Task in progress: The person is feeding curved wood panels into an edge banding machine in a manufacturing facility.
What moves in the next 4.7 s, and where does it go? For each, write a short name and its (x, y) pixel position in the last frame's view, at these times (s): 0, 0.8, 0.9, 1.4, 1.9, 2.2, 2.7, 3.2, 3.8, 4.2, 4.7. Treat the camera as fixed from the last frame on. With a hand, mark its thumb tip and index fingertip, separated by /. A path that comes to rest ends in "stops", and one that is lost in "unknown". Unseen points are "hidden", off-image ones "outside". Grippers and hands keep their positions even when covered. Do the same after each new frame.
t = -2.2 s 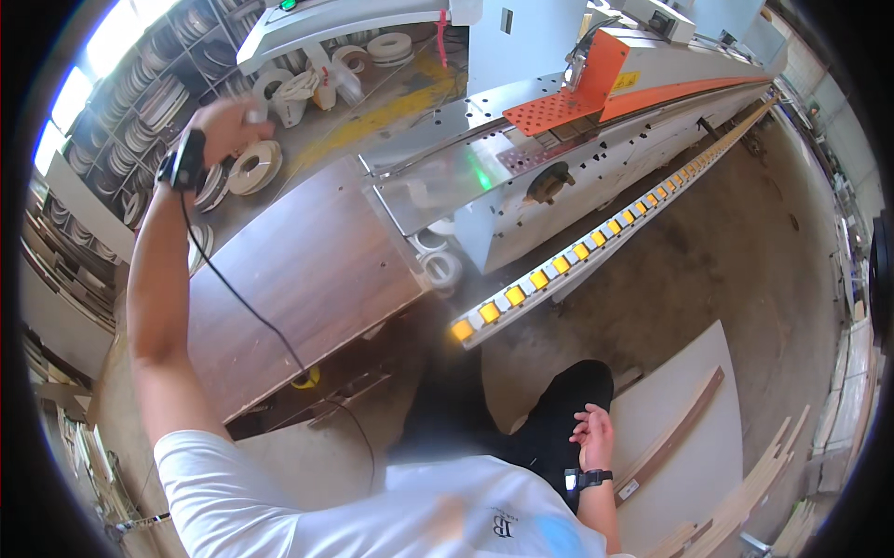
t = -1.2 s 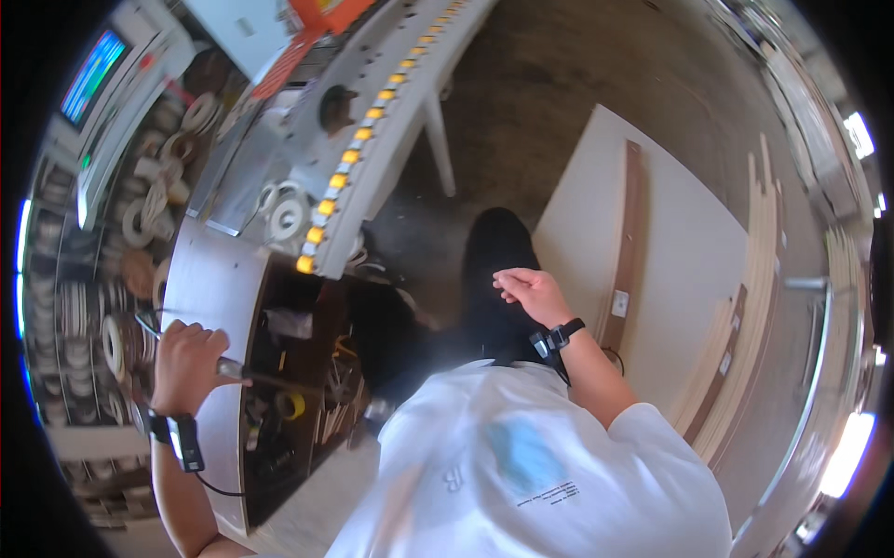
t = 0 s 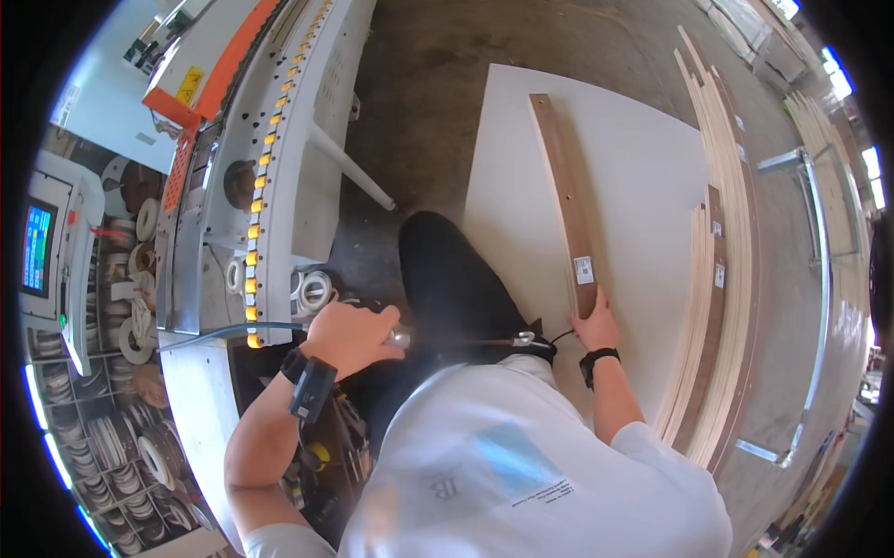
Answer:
metal spray gun with long nozzle and hose: (400, 338) (406, 270) (392, 265) (384, 250) (429, 201) (434, 248) (168, 306) (82, 389) hidden hidden hidden
short brown wood strip, label at end: (567, 202) (572, 201) (573, 202) (564, 195) (542, 217) (545, 219) (553, 211) (544, 213) (546, 210) (473, 182) (353, 288)
left hand: (399, 342)/(377, 317) (405, 280)/(387, 266) (397, 268)/(379, 254) (395, 265)/(378, 254) (419, 232)/(397, 222) (424, 272)/(406, 259) (204, 299)/(198, 290) (86, 357)/(83, 355) (115, 321)/(114, 325) (261, 279)/(262, 261) (317, 317)/(312, 302)
right hand: (569, 314)/(600, 285) (577, 314)/(593, 303) (574, 317)/(597, 304) (563, 300)/(594, 275) (567, 323)/(591, 296) (565, 321)/(592, 296) (568, 309)/(593, 286) (575, 317)/(593, 295) (576, 315)/(602, 300) (563, 283)/(586, 258) (513, 284)/(521, 248)

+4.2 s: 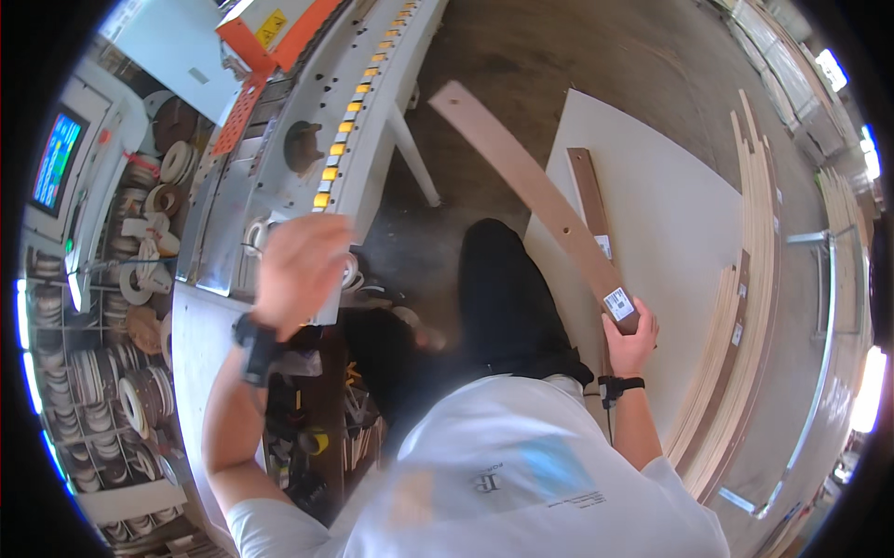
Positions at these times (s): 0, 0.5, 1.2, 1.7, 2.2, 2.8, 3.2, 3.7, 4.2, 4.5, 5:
short brown wood strip, label at end: (545, 202) (425, 278) (230, 223) (223, 212) (239, 167) (242, 143) (258, 112) hidden hidden hidden hidden
short brown wood strip, label in middle: (596, 226) (596, 226) (605, 240) (605, 236) (598, 227) (593, 228) (590, 229) (594, 249) (596, 244) (604, 238) (710, 182)
left hand: (331, 251)/(340, 232) (389, 305)/(392, 290) (225, 257)/(214, 245) (216, 233)/(213, 225) (232, 177)/(225, 172) (223, 211)/(211, 202) (220, 225)/(206, 218) (268, 258)/(263, 243) (418, 347)/(423, 339) (437, 355)/(439, 347) (453, 350)/(454, 342)
right hand: (608, 316)/(635, 298) (576, 310)/(597, 280) (599, 327)/(626, 314) (598, 328)/(624, 320) (593, 317)/(618, 310) (589, 320)/(616, 311) (587, 319)/(614, 310) (621, 300)/(631, 296) (588, 247)/(608, 245) (595, 248)/(607, 247) (701, 192)/(697, 192)

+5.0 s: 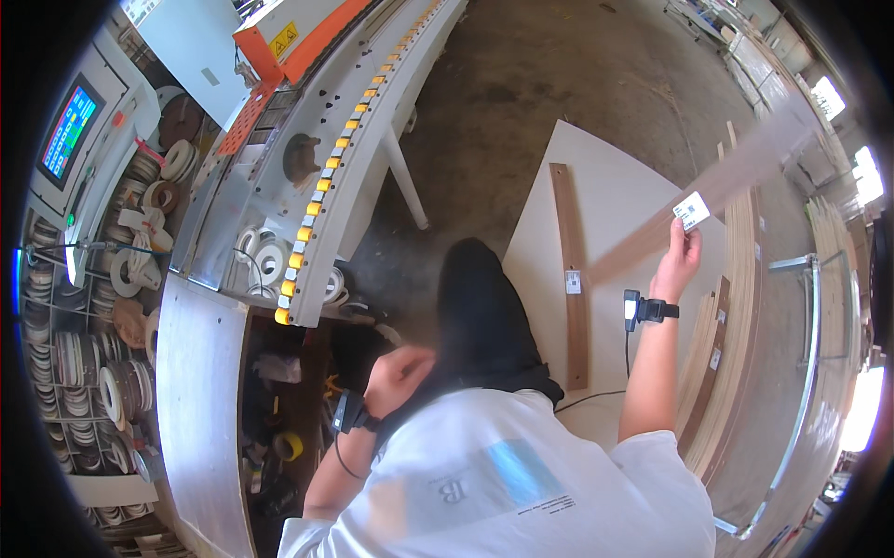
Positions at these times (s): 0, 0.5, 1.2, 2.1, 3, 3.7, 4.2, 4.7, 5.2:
short brown wood strip, label in middle: (686, 208) (583, 226) (409, 277) (214, 222) (245, 152) (259, 129) hidden hidden hidden
short brown wood strip, label in middle: (573, 276) (573, 276) (573, 276) (573, 276) (573, 276) (575, 261) (484, 223) (385, 258) (233, 214)
left hand: (428, 362)/(429, 354) (431, 324)/(437, 309) (352, 310)/(344, 284) (211, 238)/(210, 234) (219, 194)/(214, 182) (223, 230)/(219, 215) (355, 262)/(364, 239) (351, 276)/(353, 258) (233, 255)/(221, 242)
right hand: (676, 218)/(673, 218) (602, 245)/(592, 235) (455, 293)/(442, 276) (474, 289)/(472, 298) (499, 285)/(493, 282) (565, 331)/(590, 325) (555, 313)/(577, 291) (532, 279)/(551, 241) (498, 298)/(493, 302)

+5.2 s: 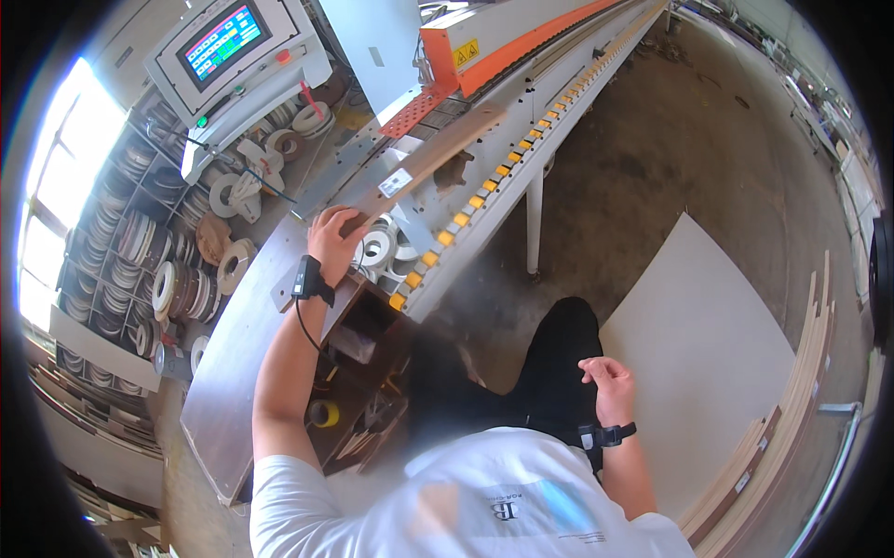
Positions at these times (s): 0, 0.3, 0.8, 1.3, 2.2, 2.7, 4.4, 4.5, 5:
short brown wood strip, label in middle: (384, 193) (362, 197) (351, 186) (352, 185) (383, 153) (366, 153) hidden hidden hidden
medium brown wood strip with label: (712, 513) (712, 513) hidden hidden hidden hidden (708, 512) (711, 490) (715, 413)
long brown wood strip with label: hidden hidden hidden hidden hidden hidden (767, 423) (768, 404) (761, 310)
stack of long brown wood strips: (717, 491) (717, 491) (717, 491) (717, 491) (717, 491) (717, 491) (698, 496) (703, 475) (701, 407)
left hand: (364, 227)/(356, 211) (350, 219)/(345, 207) (347, 198)/(347, 195) (346, 202)/(346, 193) (380, 168)/(380, 158) (367, 174)/(363, 172) (329, 206)/(332, 201) stops
right hand: (591, 357)/(584, 360) (573, 348)/(564, 351) (588, 343)/(580, 340) (581, 344)/(577, 340) (581, 344)/(575, 341) (589, 342)/(581, 340) (698, 506)/(682, 516) (701, 485)/(684, 497) (713, 386)/(702, 405)

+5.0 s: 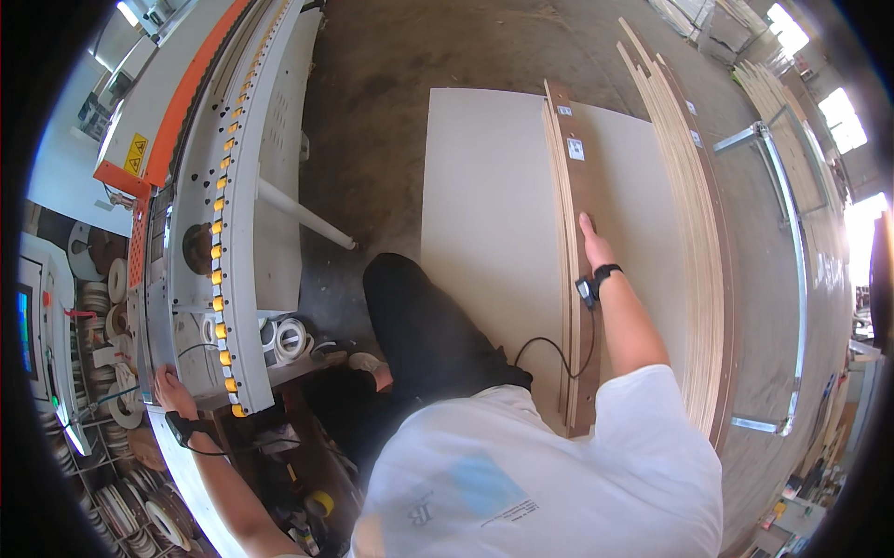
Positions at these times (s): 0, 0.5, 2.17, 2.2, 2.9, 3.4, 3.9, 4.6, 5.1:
medium brown wood strip with label: (588, 258) (586, 231) (291, 323) (278, 330) (163, 378) (162, 360) (155, 302) (160, 287) (153, 237)
long brown wood strip with label: (566, 119) (552, 220) stops
stack of long brown wood strips: (571, 258) (522, 251) stops
left hand: (166, 370)/(163, 362) (169, 373)/(168, 367) (277, 369)/(259, 348) (264, 373)/(245, 354) (174, 398)/(163, 392) (158, 345)/(157, 342) (157, 320)/(151, 315) (168, 370)/(163, 363) (162, 352)/(155, 346)
right hand: (580, 214)/(587, 232) (571, 210)/(591, 211) (399, 267)/(384, 270) (398, 270)/(383, 272) (397, 300)/(393, 301) (411, 292)/(407, 292) (410, 292)/(407, 292) (402, 296)/(399, 297) (519, 251)/(529, 246)

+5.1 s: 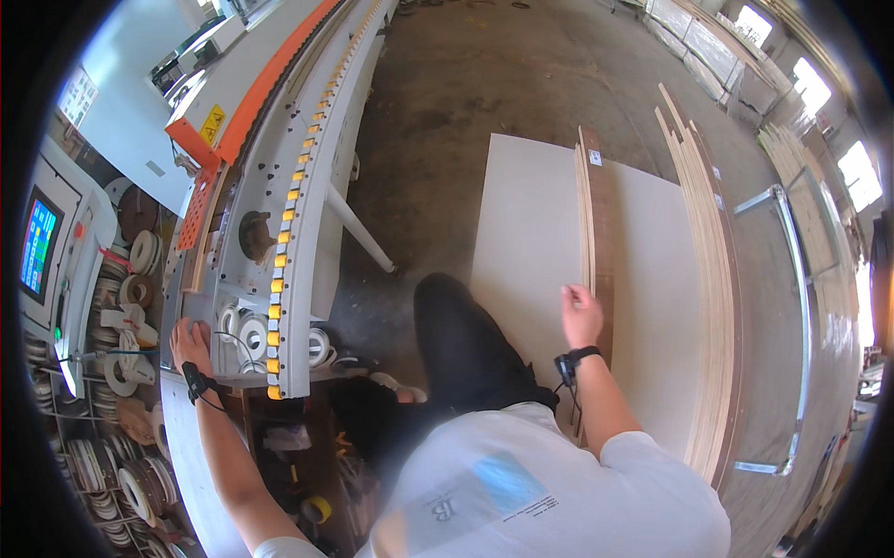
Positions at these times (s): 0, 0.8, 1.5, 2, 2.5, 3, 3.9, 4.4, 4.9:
long brown wood strip with label: (603, 272) (605, 293) (616, 280) (728, 234) (730, 220) (437, 320) (272, 369) (193, 391) (185, 382)
left hand: (192, 321)/(185, 314) (192, 324)/(192, 321) (192, 329)/(193, 328) (193, 330)/(193, 328) (236, 309)/(227, 293) (436, 306)/(445, 272) (298, 367)/(279, 342) (205, 377)/(193, 366) (192, 333)/(189, 327)
right hand: (560, 290)/(569, 287) (597, 319)/(616, 316) (610, 294)/(623, 291) (708, 237)/(735, 227) (734, 207)/(737, 206) (494, 254)/(494, 239) (419, 305)/(410, 306) (437, 321)/(437, 322) (450, 310)/(447, 312)

